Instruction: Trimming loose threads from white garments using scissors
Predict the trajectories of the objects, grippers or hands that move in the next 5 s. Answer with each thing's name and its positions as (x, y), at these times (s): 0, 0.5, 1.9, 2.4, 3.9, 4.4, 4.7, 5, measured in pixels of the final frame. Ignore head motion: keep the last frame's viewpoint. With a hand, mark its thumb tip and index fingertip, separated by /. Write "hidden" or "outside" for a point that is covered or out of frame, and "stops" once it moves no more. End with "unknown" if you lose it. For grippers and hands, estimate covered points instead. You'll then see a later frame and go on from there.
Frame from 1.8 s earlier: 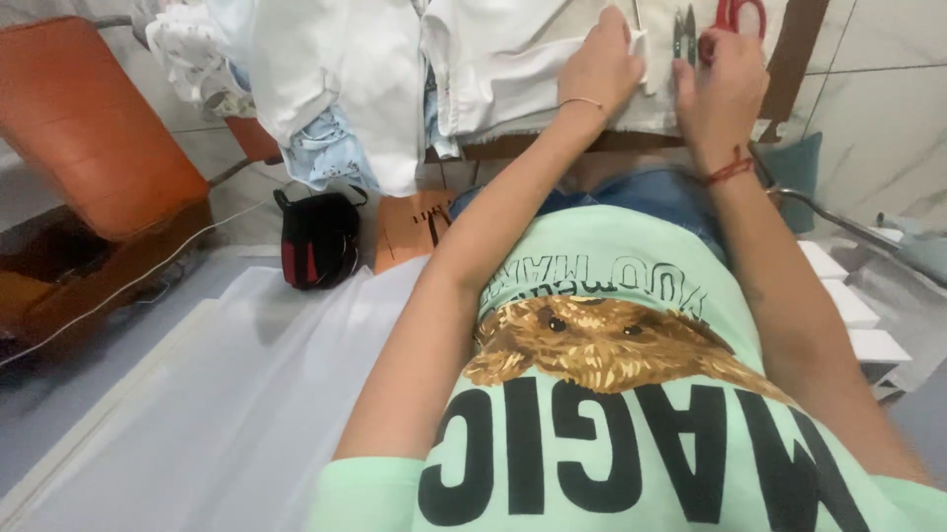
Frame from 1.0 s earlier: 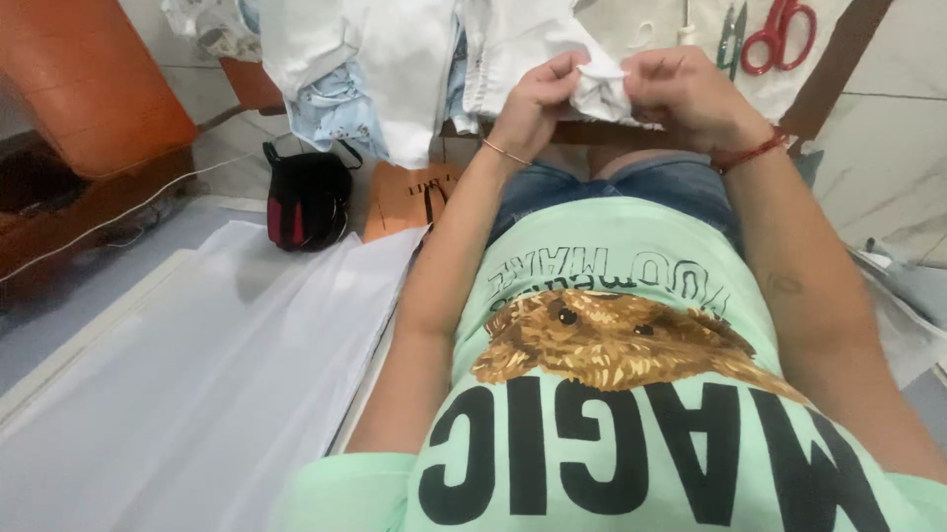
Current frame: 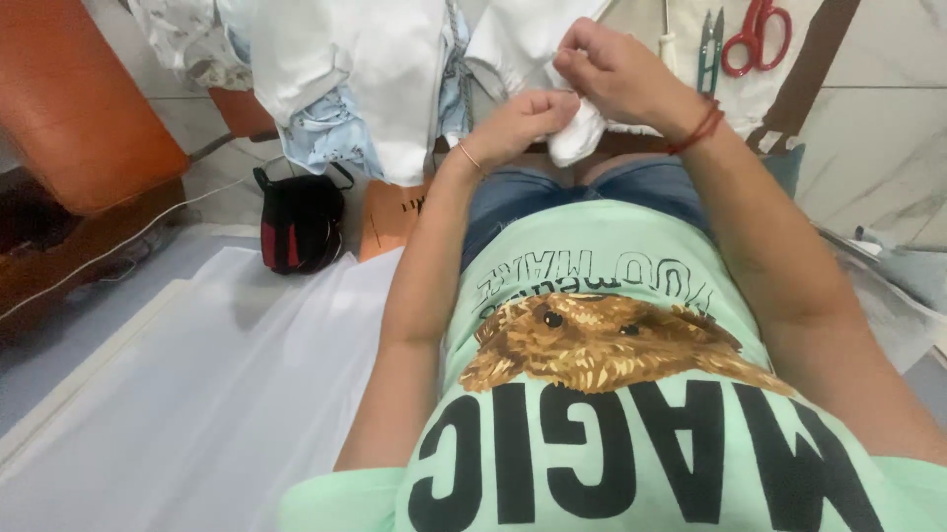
small white garment: (533, 47) (533, 27) (535, 43) (536, 41) (567, 30) (553, 18) (558, 16) (581, 16)
red-handled scissors: (759, 24) (756, 14) (691, 102) (690, 104) (734, 53) (734, 41) (725, 57) (746, 41)
left hand: (578, 105)/(578, 122) (561, 63)/(565, 38) (649, 58)/(646, 26) (653, 67)/(642, 13) (641, 84)/(646, 51) (618, 57)/(617, 71) (605, 69)/(600, 83) (621, 93)/(625, 95)
right hand: (562, 53)/(571, 62) (738, 52)/(776, 14) (656, 151)/(706, 128) (651, 154)/(705, 122) (691, 49)/(712, 59) (666, 49)/(711, 45) (643, 87)/(689, 70) (664, 54)/(726, 37)

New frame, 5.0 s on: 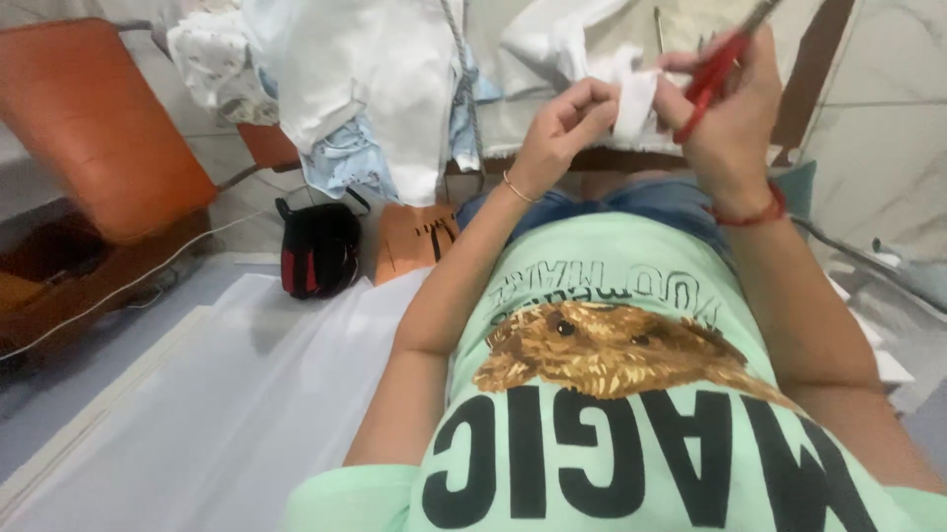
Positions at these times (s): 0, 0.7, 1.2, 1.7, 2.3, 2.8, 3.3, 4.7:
small white garment: (574, 44) (572, 48) (569, 28) (570, 24) (578, 23) (574, 26) (553, 29) (558, 29)
red-handled scissors: (725, 59) (695, 47) (683, 124) (668, 120) (663, 109) (676, 102) (679, 97) (672, 107)
left hand: (615, 110)/(619, 113) (601, 108)/(622, 89) (517, 43)/(569, 9) (512, 36)/outside (523, 35)/(569, 0) (525, 31)/(576, 4) (536, 32)/(588, 8) (626, 73)/(604, 30)
right hand: (652, 74)/(708, 57) (640, 72)/(676, 58) (647, 182)/(695, 135) (634, 179)/(680, 131) (630, 162)/(679, 121) (641, 147)/(694, 113) (646, 138)/(696, 119) (639, 151)/(692, 129)

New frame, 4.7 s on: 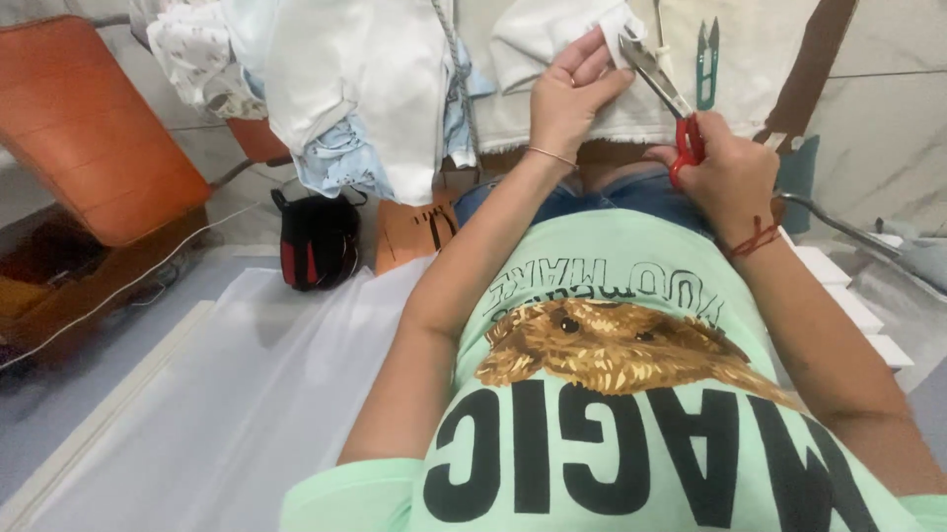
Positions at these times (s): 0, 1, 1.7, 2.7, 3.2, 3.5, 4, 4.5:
red-handled scissors: (678, 109) (681, 116) (684, 107) (708, 64) (709, 47) (678, 50) (683, 106) (691, 105)
left hand: (630, 78)/(607, 31) (642, 84)/(620, 35) (647, 81)/(627, 34) (621, 96)/(621, 101) (618, 99)/(622, 107) (582, 67)/(594, 59) (581, 46)/(591, 45) (595, 41)/(603, 30)
right hand: (644, 154)/(698, 132) (642, 154)/(697, 140) (645, 146)/(703, 125) (649, 91)/(688, 74) (653, 62)/(691, 57) (629, 70)/(663, 58) (642, 156)/(700, 118) (648, 148)/(709, 118)

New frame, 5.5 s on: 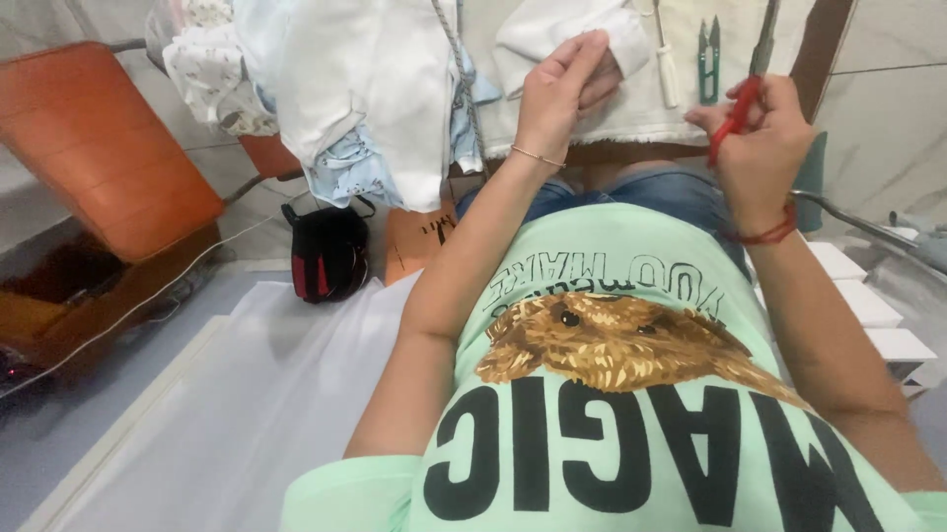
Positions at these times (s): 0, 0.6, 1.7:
red-handled scissors: (752, 81) (804, 28) (757, 44)
left hand: (601, 41)/(611, 40) (614, 72)/(621, 86) (610, 121)/(613, 94)
right hand: (686, 107)/(728, 100) (740, 32)/(796, 14) (620, 121)/(607, 99)

